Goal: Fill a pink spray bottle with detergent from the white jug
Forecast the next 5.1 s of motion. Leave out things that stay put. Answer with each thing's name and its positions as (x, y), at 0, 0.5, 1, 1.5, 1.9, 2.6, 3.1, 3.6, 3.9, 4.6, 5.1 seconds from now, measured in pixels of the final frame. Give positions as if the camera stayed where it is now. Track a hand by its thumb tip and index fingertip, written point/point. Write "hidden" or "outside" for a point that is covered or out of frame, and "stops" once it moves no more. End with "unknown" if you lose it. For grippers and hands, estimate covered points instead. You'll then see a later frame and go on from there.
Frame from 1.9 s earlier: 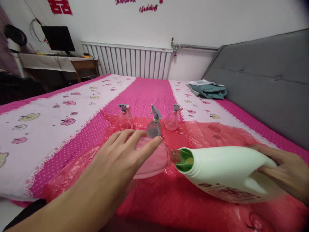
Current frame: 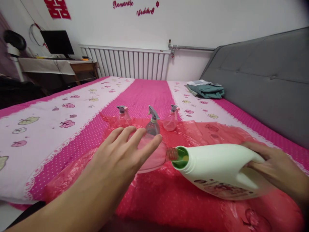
translucent pink spray bottle: (149, 155) (151, 154) (151, 153) (152, 151) (152, 150) (153, 148) (155, 145) (152, 140) (151, 136) (152, 127) (160, 121)
left hand: (127, 161)/(158, 139) (130, 161)/(160, 139) (126, 160)/(159, 140) (129, 167)/(162, 138) (133, 164)/(164, 138) (145, 158)/(169, 139) (151, 150)/(170, 140) (152, 163)/(174, 145) (147, 169)/(174, 145) (155, 167)/(185, 148) (167, 158)/(190, 153)
right hand: (240, 160)/(237, 156) (240, 160)/(236, 156) (241, 161)/(234, 155) stops

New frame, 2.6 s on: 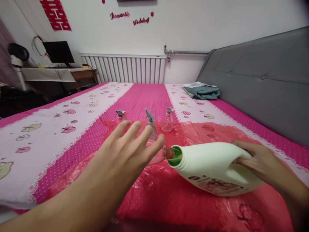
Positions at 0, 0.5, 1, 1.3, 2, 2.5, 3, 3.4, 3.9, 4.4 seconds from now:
translucent pink spray bottle: (148, 148) (149, 145) (147, 141) (146, 138) (146, 129) (153, 123) (160, 120) (161, 120) (153, 134) (143, 146)
left hand: (141, 157)/(162, 140) (146, 150)/(163, 140) (147, 162)/(167, 145) (143, 168)/(167, 144) (150, 165)/(176, 147) (160, 156)/(181, 151) (171, 142)/(183, 147) (162, 139)/(180, 144) (138, 141)/(172, 132) (140, 153)/(145, 126)
right hand: (231, 157)/(224, 153) (229, 157)/(224, 153) (228, 157)/(224, 153) (227, 158)/(224, 154) (227, 157)/(225, 154) (229, 157)/(225, 154) (229, 156)/(225, 153) (231, 156)/(227, 154) (229, 155)/(227, 155) (239, 161)/(234, 158)

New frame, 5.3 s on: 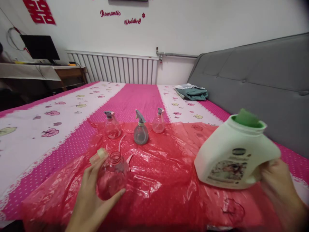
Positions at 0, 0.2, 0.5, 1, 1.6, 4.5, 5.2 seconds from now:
translucent pink spray bottle: (113, 177) (111, 179) (107, 182) (120, 183) (143, 169) (156, 168) (148, 174)
white detergent jug: (233, 155) (259, 140) (218, 140) (210, 143) (201, 147) (209, 147) (209, 147)
grey and pink trigger spray head: (128, 164) (128, 164) (128, 164) (128, 164) (128, 164) (99, 173) (130, 152)
right hand: (246, 154)/(252, 155) (264, 147)/(274, 152) (232, 141)/(236, 151) unknown

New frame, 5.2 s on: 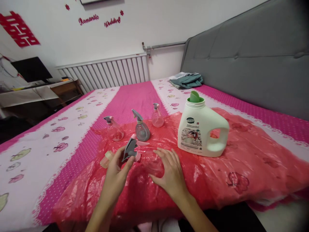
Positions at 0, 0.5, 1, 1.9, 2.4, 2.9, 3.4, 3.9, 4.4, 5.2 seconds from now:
translucent pink spray bottle: (154, 165) (154, 166) (153, 170) (150, 185) (151, 176) (149, 186) (148, 206) (148, 185) (149, 166) (151, 163)
grey and pink trigger spray head: (131, 149) (128, 148) (130, 150) (133, 153) (133, 144) (132, 149) (124, 152) (134, 144) (139, 143) (148, 142)
left hand: (136, 155)/(133, 151) (134, 152)/(130, 151) (134, 154)/(132, 148) (134, 156)/(131, 142) (138, 151)/(129, 144) (139, 151)/(133, 141) (130, 152)/(136, 136) (138, 147)/(143, 144) (146, 148)/(144, 146) (156, 158)/(151, 145)
right hand: (153, 172)/(154, 152) (152, 171)/(156, 153) (148, 178)/(155, 156) (147, 189)/(149, 164) (145, 186)/(152, 161) (143, 189)/(150, 165) (161, 175)/(138, 191) (146, 185)/(151, 164) (145, 171)/(154, 146) (149, 146)/(149, 141)

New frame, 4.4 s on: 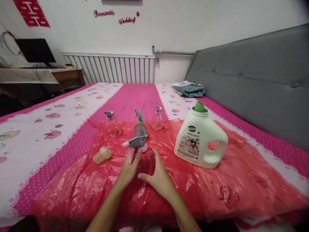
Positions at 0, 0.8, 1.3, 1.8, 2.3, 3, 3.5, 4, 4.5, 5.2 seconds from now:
translucent pink spray bottle: (145, 168) (147, 165) (150, 163) (151, 164) stops
grey and pink trigger spray head: (137, 143) (147, 143) (156, 141) (152, 142) (153, 143) (155, 144) (151, 145) (154, 146) (151, 146) (151, 152)
left hand: (145, 149)/(142, 147) (153, 160)/(149, 147) (154, 161)/(147, 143) (155, 163)/(149, 145) (155, 163)/(152, 148) (155, 164)/(152, 150) (154, 162)/(151, 150) (153, 164)/(152, 152) (153, 163)/(152, 152) (153, 160)/(151, 149)
right hand: (139, 172)/(151, 148) (148, 147)/(149, 142) (154, 144)/(158, 144) (152, 147)/(152, 146) (149, 148)/(155, 149) (148, 148)/(157, 150) (158, 154)/(148, 137) (155, 149)/(149, 146) (146, 149)/(153, 147) (151, 151)/(143, 147)

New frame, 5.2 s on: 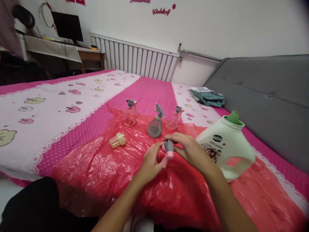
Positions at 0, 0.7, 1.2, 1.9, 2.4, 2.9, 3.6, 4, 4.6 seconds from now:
translucent pink spray bottle: (165, 161) (165, 159) (164, 160) (164, 159) (163, 159) (164, 160) (165, 160) (170, 159) (174, 154)
grey and pink trigger spray head: (169, 148) (167, 136) (168, 138) (170, 141) (171, 141) (172, 143) (172, 144) (183, 135) (203, 131)
left hand: (168, 156)/(167, 145) (166, 156)/(167, 146) (168, 155)/(167, 142) (167, 154)/(168, 142) (166, 155)/(167, 146) (167, 158)/(164, 144) (171, 163)/(165, 145) (182, 162)/(172, 138) (183, 177)/(171, 137)
right hand: (169, 147)/(162, 141) (165, 140)/(172, 144) (173, 144)/(164, 142) (173, 141)/(170, 136) (169, 138)/(172, 144) (166, 149)/(162, 144) (167, 145)/(165, 146) (176, 140)/(172, 138) (195, 134)/(186, 131)

